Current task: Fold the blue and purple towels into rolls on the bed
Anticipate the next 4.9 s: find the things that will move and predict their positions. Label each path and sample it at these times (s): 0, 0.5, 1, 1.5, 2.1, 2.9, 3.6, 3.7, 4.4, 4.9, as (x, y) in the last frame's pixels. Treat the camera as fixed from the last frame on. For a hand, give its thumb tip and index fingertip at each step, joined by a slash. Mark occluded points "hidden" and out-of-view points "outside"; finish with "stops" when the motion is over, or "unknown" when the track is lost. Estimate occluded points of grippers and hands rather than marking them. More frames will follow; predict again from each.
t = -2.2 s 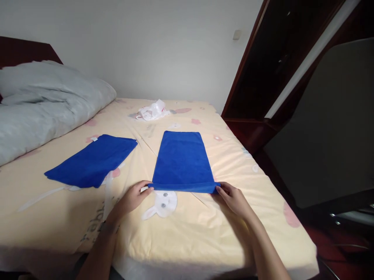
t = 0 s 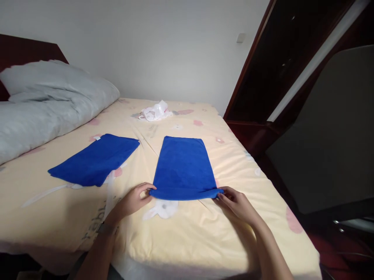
blue towel: (185, 169) (184, 164) (184, 165) (183, 172) (183, 162) (182, 174) (182, 166) (181, 170) (182, 172) (182, 181)
left hand: (150, 195)/(156, 189) (156, 175)/(152, 185) (157, 178)/(151, 178) (151, 199)/(158, 191) (156, 173)/(152, 182) (151, 191)/(154, 183) (156, 175)/(154, 179) (156, 176)/(153, 181) (150, 189)/(157, 180) (151, 188)/(150, 179)
right hand: (219, 193)/(215, 191) (216, 177)/(217, 178) (213, 181)/(215, 179) (216, 203)/(212, 190) (215, 173)/(215, 173) (216, 197)/(213, 188) (212, 177)/(212, 171) (214, 179)/(213, 173) (214, 187)/(210, 179) (215, 183)/(213, 179)

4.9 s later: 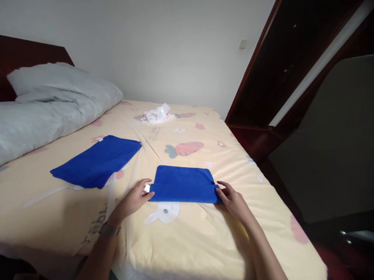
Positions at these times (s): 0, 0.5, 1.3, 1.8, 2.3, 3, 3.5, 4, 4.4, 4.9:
blue towel: (184, 185) (184, 183) (184, 196) (185, 188) (190, 191) outside hidden hidden hidden hidden
blue towel: (98, 162) (98, 162) (98, 162) (98, 162) (98, 162) (98, 162) (98, 162) (98, 162) (97, 159) (167, 240)
left hand: (153, 191)/(152, 182) (153, 197)/(163, 187) (156, 199)/(160, 189) (157, 190)/(160, 183) (157, 186)/(157, 185) (331, 274)/(310, 243) unknown
right hand: (217, 188)/(216, 183) (214, 199)/(209, 186) (217, 205)/(211, 190) (213, 192)/(211, 185) (224, 196)/(220, 195) unknown

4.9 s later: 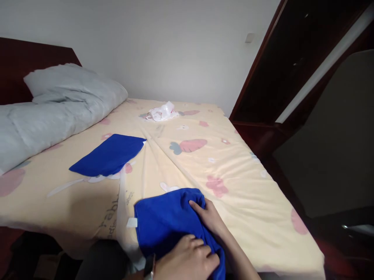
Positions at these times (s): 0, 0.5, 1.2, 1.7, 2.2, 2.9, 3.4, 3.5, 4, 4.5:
blue towel: (174, 226) (183, 227) (185, 245) (194, 246) (213, 250) (205, 112) (191, 175) (192, 179) (192, 167) (192, 167)
left hand: outside/(220, 268) (157, 203)/(155, 200) (147, 209)/(156, 203) unknown
right hand: (191, 199)/(189, 200) (204, 192)/(204, 186) (217, 225)/(224, 229) unknown

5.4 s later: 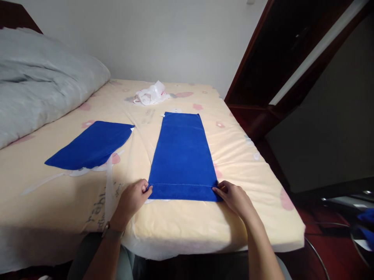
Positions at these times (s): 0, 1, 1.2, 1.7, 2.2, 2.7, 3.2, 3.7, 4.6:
left hand: (151, 187)/(144, 192) (151, 185)/(154, 184) (152, 180)/(152, 179) (149, 177)/(150, 178) (151, 179)/(150, 184) (171, 199)/(177, 183) (148, 188)/(158, 180) (148, 176)/(147, 178) (151, 179)/(146, 183)
right hand: (214, 188)/(217, 190) (217, 185)/(212, 183) (217, 178)/(214, 179) (220, 178)/(217, 178) (217, 182)/(215, 182) (187, 195)/(183, 180) (214, 190)/(206, 178) (221, 179)/(216, 177) (211, 178)/(211, 181)

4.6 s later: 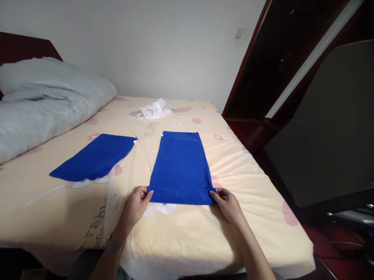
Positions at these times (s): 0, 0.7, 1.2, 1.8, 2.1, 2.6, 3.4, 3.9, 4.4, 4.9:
left hand: (152, 191)/(147, 195) (149, 196)/(145, 197) (145, 205)/(154, 198) (151, 184)/(148, 195) (153, 183)/(148, 189) (140, 203)/(150, 193) (153, 178)/(148, 190) (154, 177)/(146, 183) (146, 191)/(144, 190) (149, 185)/(150, 182)
right hand: (211, 190)/(212, 193) (217, 197)/(221, 201) (217, 199)/(213, 195) (215, 184)/(216, 180) (212, 182)/(213, 178) (215, 211)/(211, 199) (212, 179)/(211, 176) (209, 177)/(211, 179) (217, 196)/(213, 190) (213, 183)/(211, 180)

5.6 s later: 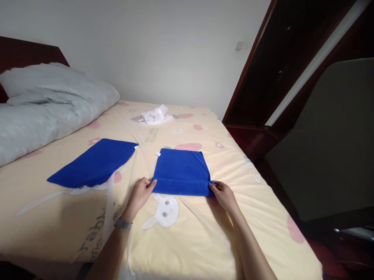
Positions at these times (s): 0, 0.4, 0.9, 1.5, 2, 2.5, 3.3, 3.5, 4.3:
blue towel: (182, 173) (182, 185) (183, 186) (183, 177) (184, 187) (185, 187) (185, 190) (184, 184) (183, 172)
left hand: (156, 181)/(150, 186) (153, 195)/(148, 194) (147, 208)/(156, 199) (156, 185)/(152, 193) (153, 189)/(147, 200) (157, 187)/(149, 194) (150, 208)/(157, 197) (151, 191)/(153, 186) (160, 169)/(157, 170)
right hand: (210, 183)/(210, 183) (214, 196)/(215, 194) (217, 210)/(212, 200) (211, 188)/(212, 182) (218, 193)/(219, 191) (215, 192)/(214, 191) (218, 211)/(213, 200) (217, 192)/(214, 186) (210, 174)/(209, 172)

